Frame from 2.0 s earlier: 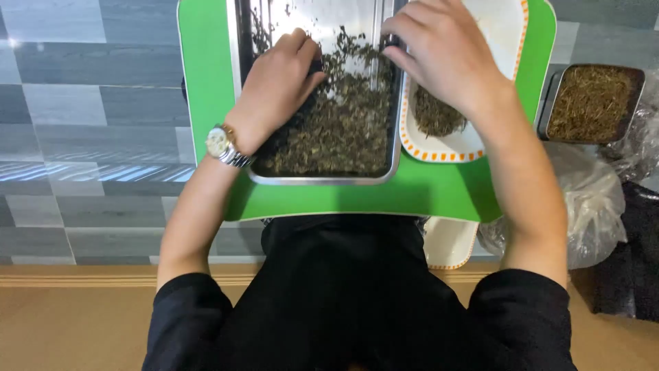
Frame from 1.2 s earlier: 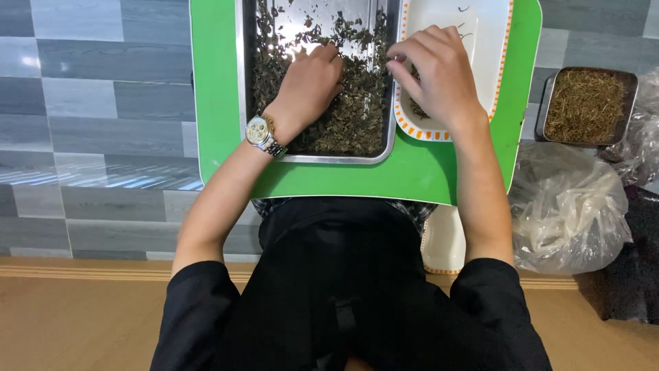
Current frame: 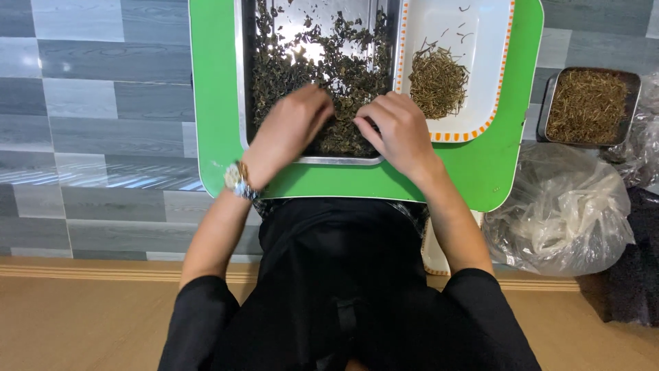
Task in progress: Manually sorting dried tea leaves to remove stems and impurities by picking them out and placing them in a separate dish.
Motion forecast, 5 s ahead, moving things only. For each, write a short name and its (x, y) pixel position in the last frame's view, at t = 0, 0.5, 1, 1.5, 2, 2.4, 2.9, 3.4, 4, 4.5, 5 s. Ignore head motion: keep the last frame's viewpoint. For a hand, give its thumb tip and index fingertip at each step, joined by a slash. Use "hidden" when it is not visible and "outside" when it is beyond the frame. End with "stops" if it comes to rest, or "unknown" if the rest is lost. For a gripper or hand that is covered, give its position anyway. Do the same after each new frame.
pile of dried tea leaves: (321, 82) (331, 104) (337, 101) (341, 103) (342, 105) (342, 107) (314, 89) stops
small tea stem: hidden hidden hidden hidden hidden hidden hidden (345, 115) (357, 109) (354, 129) (350, 140)
left hand: (327, 112)/(326, 115) (314, 58)/(325, 60) (312, 66)/(331, 58) (323, 67)/(337, 60) (320, 70)/(339, 52) (313, 84)/(337, 82) (343, 95)/(344, 100) (347, 119)/(345, 119) (352, 114)/(350, 103) (353, 135)/(352, 132) (348, 140)/(347, 141)
right hand: (357, 117)/(360, 118) (426, 93)/(429, 97) (457, 93)/(456, 97) (446, 96)/(447, 100) (430, 100)/(431, 102) (394, 102)/(399, 104) (364, 104)/(367, 104) (350, 115)/(351, 115) (363, 101)/(362, 105) (356, 126)/(356, 128) (353, 137)/(353, 141)

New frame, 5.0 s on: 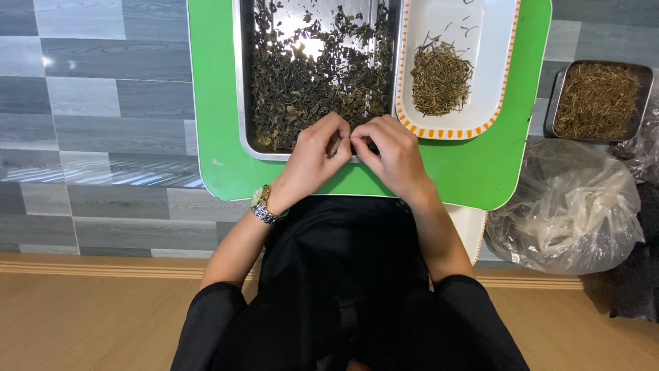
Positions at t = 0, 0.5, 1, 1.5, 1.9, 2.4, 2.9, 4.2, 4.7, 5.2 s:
pile of dried tea leaves: (315, 91) (315, 91) (300, 80) (334, 105) (301, 84) (304, 81) (316, 89) (316, 89) (316, 89) (320, 97)
small tea stem: hidden hidden hidden hidden hidden hidden (360, 121) (364, 129) (451, 103) hidden
left hand: (348, 137)/(347, 139) (347, 128)/(350, 129) (355, 100)/(349, 86) (339, 95)/(328, 83) (334, 86)/(353, 84) (337, 86)/(351, 86) (357, 124)/(357, 118) (363, 134)/(366, 127) (274, 88)/(271, 77) (326, 128)/(313, 84)
right hand: (353, 134)/(354, 139) (360, 128)/(360, 133) (373, 128)/(382, 125) (415, 125)/(434, 116) (413, 131)/(429, 122) (413, 135)/(429, 124) (362, 121)/(364, 121) (365, 124)/(367, 130) (455, 103)/(460, 103) (438, 109)/(442, 113)

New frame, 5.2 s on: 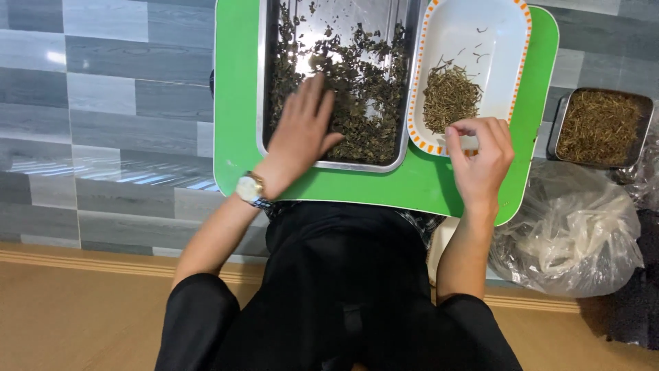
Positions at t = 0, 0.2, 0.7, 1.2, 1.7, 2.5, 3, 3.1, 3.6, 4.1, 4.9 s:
pile of dried tea leaves: (338, 107) (346, 109) (347, 108) (345, 110) (346, 109) (351, 105) stops
left hand: (340, 137)/(330, 94) (356, 144)/(353, 106) (354, 131)/(363, 106) (344, 84)/(335, 70) (325, 74)/(331, 67) (329, 77)/(332, 68) (331, 77)/(332, 70) (330, 73)/(331, 69) (329, 73)/(335, 70) (332, 84)/(336, 74) (333, 78)/(344, 69)
right hand: (450, 126)/(454, 129) (442, 128)/(444, 130) (431, 128)/(435, 130) (430, 129)/(433, 131) (431, 129)/(434, 132) (429, 133)/(431, 133) (423, 134)/(426, 134) (420, 135)/(425, 133) (415, 133)/(420, 135) (416, 134)/(421, 136) (420, 137)/(424, 138)

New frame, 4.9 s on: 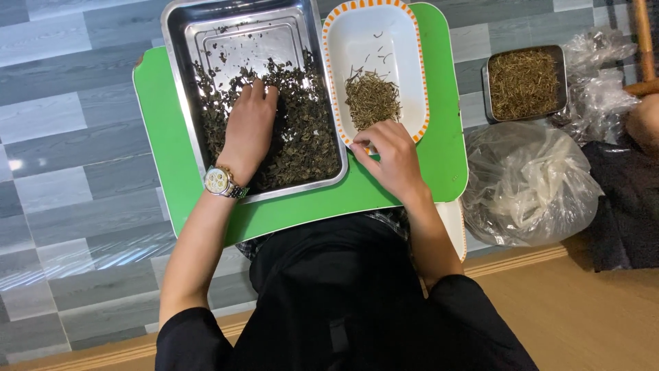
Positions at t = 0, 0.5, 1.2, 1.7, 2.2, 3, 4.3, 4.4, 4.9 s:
pile of dried tea leaves: (286, 132) (283, 131) (283, 131) (281, 134) (281, 134) (270, 136) stops
left hand: (262, 113)/(269, 104) (260, 112)/(270, 107) (274, 114)/(276, 113) (279, 128)/(276, 118) (265, 143)/(265, 140) (246, 162)/(244, 159) (241, 108)/(251, 106) (244, 109)/(253, 103) (253, 88)/(249, 81)
right hand: (352, 143)/(356, 143) (353, 143)/(356, 143) (343, 138)/(345, 137) (324, 137)/(327, 135) (316, 119)/(318, 109) (285, 108)/(283, 99) (290, 135)/(294, 137) (294, 138)/(298, 139) (302, 147)/(308, 146)

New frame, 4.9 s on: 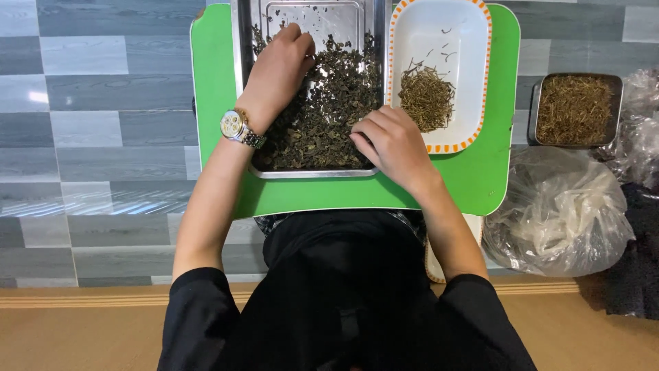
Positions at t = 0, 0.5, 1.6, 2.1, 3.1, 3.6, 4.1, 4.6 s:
left hand: (308, 63)/(306, 54) (316, 58)/(307, 52) (318, 53)/(317, 49) (321, 63)/(306, 60) (265, 65)/(268, 56) (272, 52)/(284, 41) (272, 61)/(284, 42) (277, 61)/(289, 52)
right hand: (350, 132)/(356, 132) (363, 139)/(369, 138) (368, 140)/(373, 139) (369, 141)/(374, 140) stops

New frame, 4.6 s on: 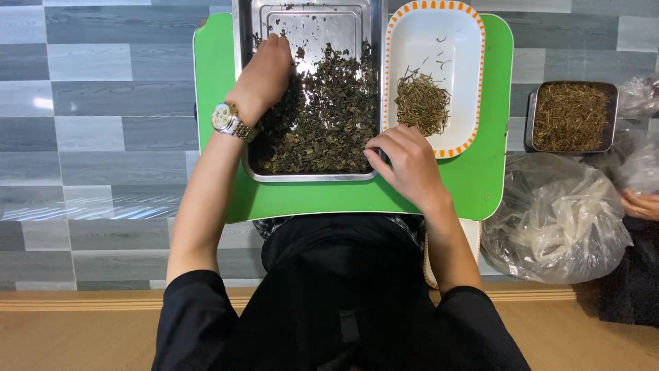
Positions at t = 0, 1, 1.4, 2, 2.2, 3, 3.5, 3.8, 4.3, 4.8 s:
small tea stem: hidden hidden (372, 141) (361, 139) (360, 147) (433, 125) hidden hidden hidden hidden
left hand: (277, 69)/(288, 60) (350, 122)/(347, 121) (364, 141)/(364, 141) (356, 141)/(354, 139) (358, 149)/(355, 146) (277, 67)/(273, 70) (316, 80)/(305, 71) (306, 67)/(300, 71) (321, 71)/(315, 72) (327, 62)/(324, 64)
right hand: (364, 150)/(370, 149) (373, 141)/(374, 141) (373, 141)/(371, 145) (365, 137)/(365, 138) (362, 144)/(363, 147) (439, 124)/(439, 128) (436, 128)/(434, 132) (434, 127)/(433, 132) (429, 128)/(430, 133) (428, 127)/(429, 132)

